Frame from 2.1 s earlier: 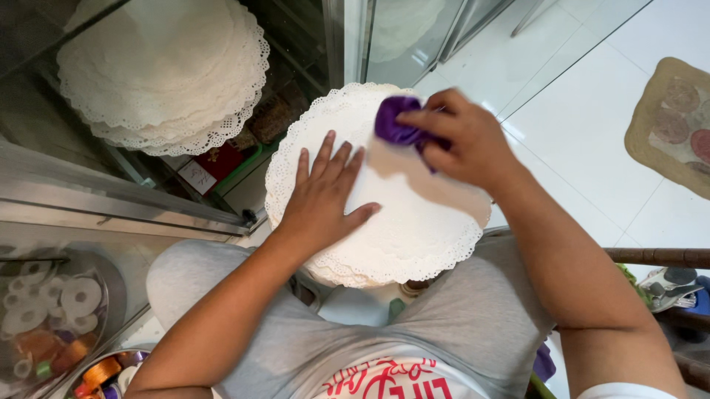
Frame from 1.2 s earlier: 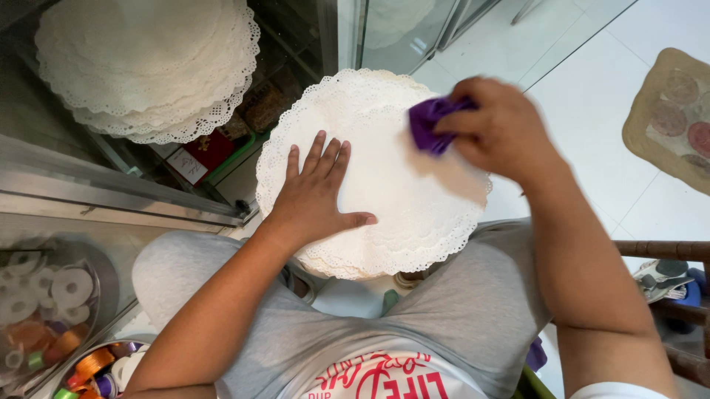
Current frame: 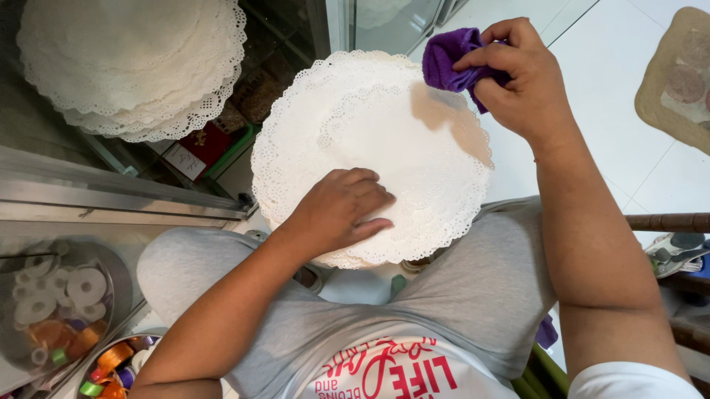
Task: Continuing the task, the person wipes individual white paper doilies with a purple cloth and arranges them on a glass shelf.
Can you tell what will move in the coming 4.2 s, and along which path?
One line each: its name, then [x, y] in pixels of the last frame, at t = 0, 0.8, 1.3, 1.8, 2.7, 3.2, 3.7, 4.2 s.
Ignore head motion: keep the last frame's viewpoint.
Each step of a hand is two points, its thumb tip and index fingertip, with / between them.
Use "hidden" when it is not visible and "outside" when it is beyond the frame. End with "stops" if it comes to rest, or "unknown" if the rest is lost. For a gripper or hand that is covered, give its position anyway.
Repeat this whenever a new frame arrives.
purple cloth: [454, 62] [451, 63] [468, 51] [451, 59] [429, 74] [377, 67] [413, 95] [494, 39]
white paper doily: [392, 154] [387, 140] [365, 139] [391, 180] [397, 155] stops
left hand: [390, 224]/[390, 202] [374, 192]/[392, 172] [285, 117]/[281, 98] [334, 136]/[333, 127] [395, 219]/[396, 186] [404, 242]/[401, 199] [402, 236]/[402, 201] [397, 222]/[394, 169]
right hand: [489, 81]/[456, 69] [485, 83]/[454, 70] [499, 73]/[468, 54] [482, 81]/[453, 62] [450, 100]/[435, 74] [394, 95]/[370, 88] [434, 119]/[425, 95] [507, 53]/[509, 28]

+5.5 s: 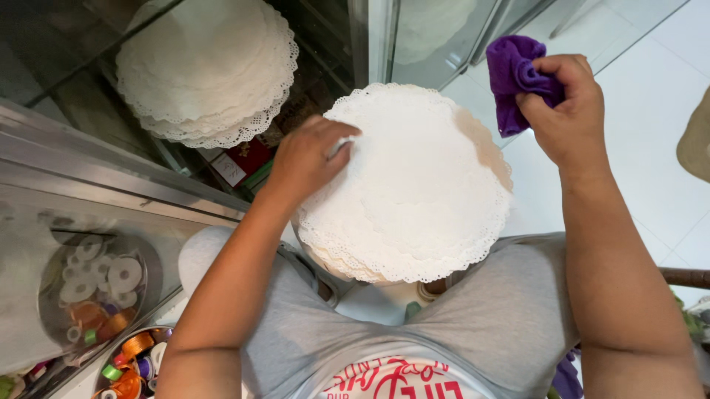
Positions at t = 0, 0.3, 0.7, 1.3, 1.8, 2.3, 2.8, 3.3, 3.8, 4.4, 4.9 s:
purple cloth: [517, 80] [517, 81] [513, 86] [519, 89] [515, 92] [515, 94] [517, 96] [443, 121] [462, 87] [481, 91] [393, 217]
white paper doily: [408, 164] [409, 147] [411, 147] [404, 136] outside [200, 44] [205, 44] [201, 53] stops
left hand: [350, 146]/[359, 134] [372, 113]/[370, 94] [393, 128]/[388, 89] [387, 87]/[380, 83] [136, 13]/outside [164, 52]/[157, 29] [188, 59]/[155, 34] [415, 274]/[429, 229] [419, 264]/[423, 229] [393, 220]/[394, 175] [389, 236]/[376, 160]
right hand: [527, 98]/[531, 72] [527, 98]/[529, 71] [522, 102]/[522, 78] [526, 105]/[530, 79] [522, 109]/[527, 81] [524, 110]/[529, 85] [523, 109]/[528, 85] [457, 142]/[444, 115] [482, 112]/[466, 91] [497, 118]/[491, 94] [423, 229]/[402, 228]

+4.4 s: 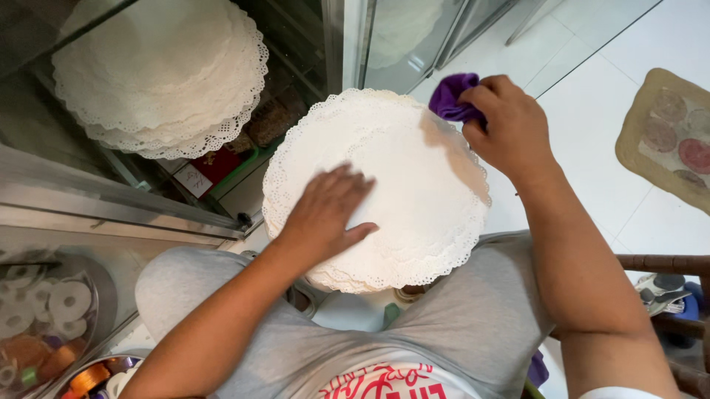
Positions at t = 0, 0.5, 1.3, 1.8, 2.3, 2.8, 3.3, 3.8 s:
purple cloth: [455, 98] [376, 226] [372, 181] [491, 93] [505, 91] [513, 88] [480, 92] [407, 142]
white paper doily: [405, 191] [405, 191] [405, 191] [405, 191] [404, 177] [418, 178] [377, 194] [384, 187]
left hand: [375, 230]/[374, 183] [372, 246]/[354, 168] [399, 258]/[401, 225] [399, 249]/[407, 210] [390, 228]/[385, 228] [361, 172]/[359, 143] [336, 167]/[331, 138] [326, 174]/[330, 157]
right hand: [471, 124]/[465, 101] [406, 238]/[385, 237] [397, 192]/[377, 183] [502, 112]/[494, 83] [512, 108]/[508, 86] [519, 107]/[518, 85] [490, 113]/[484, 86] [428, 160]/[412, 145]

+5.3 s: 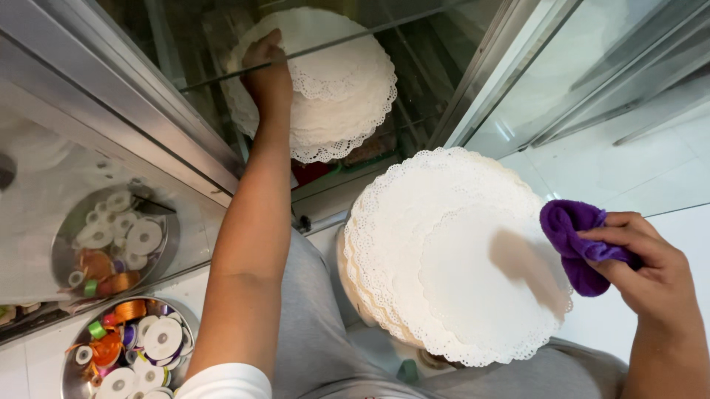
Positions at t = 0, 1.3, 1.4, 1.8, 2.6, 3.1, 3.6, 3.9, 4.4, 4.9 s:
purple cloth: [580, 242] outside [709, 214] [683, 206] [678, 201] [676, 203] [636, 198] [604, 200] [604, 202] [475, 224]
white paper doily: [314, 55] [318, 75] [320, 69] stops
white paper doily: [485, 272] [485, 272] [485, 272] [485, 272] [471, 230] [448, 228] [447, 233] [458, 232] [461, 230] [453, 241]
left hand: [270, 49]/[277, 31] [361, 95]/[352, 67] [384, 111]/[387, 91] [463, 252]/[453, 207] [439, 187]/[451, 180] [419, 181]/[422, 173] [427, 316]/[446, 243] [438, 316]/[460, 258] [441, 279]/[468, 256] [462, 362]/[467, 293]
right hand: [591, 261]/[586, 236] outside/[686, 205] outside/[684, 200] [691, 221]/[669, 195] [679, 216]/[680, 194] [676, 218]/[678, 192] [631, 205]/[641, 184] [600, 205]/[611, 181] [600, 208]/[610, 186] [481, 252]/[465, 218]

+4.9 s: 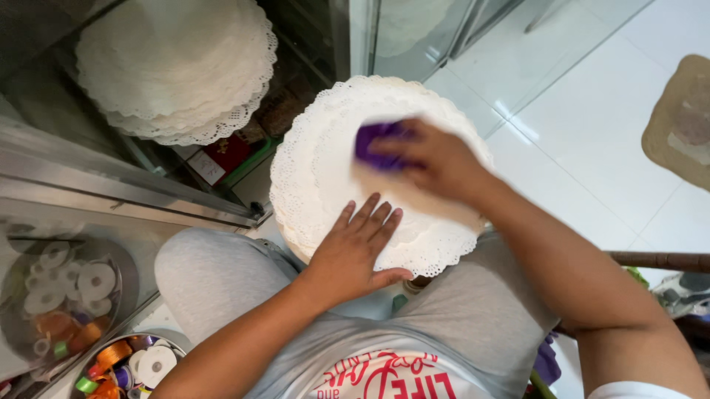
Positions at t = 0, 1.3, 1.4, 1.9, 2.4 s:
purple cloth: [382, 145] [370, 195] [397, 148] [327, 186] [371, 159]
left hand: [410, 277]/[401, 214] [372, 245]/[369, 232] [371, 244]/[367, 235] [383, 256]/[376, 221] [366, 242]/[364, 227]
right hand: [398, 171]/[369, 142] [392, 207]/[362, 195] [417, 170]/[391, 147] [352, 190]/[322, 186] [395, 181]/[364, 158]

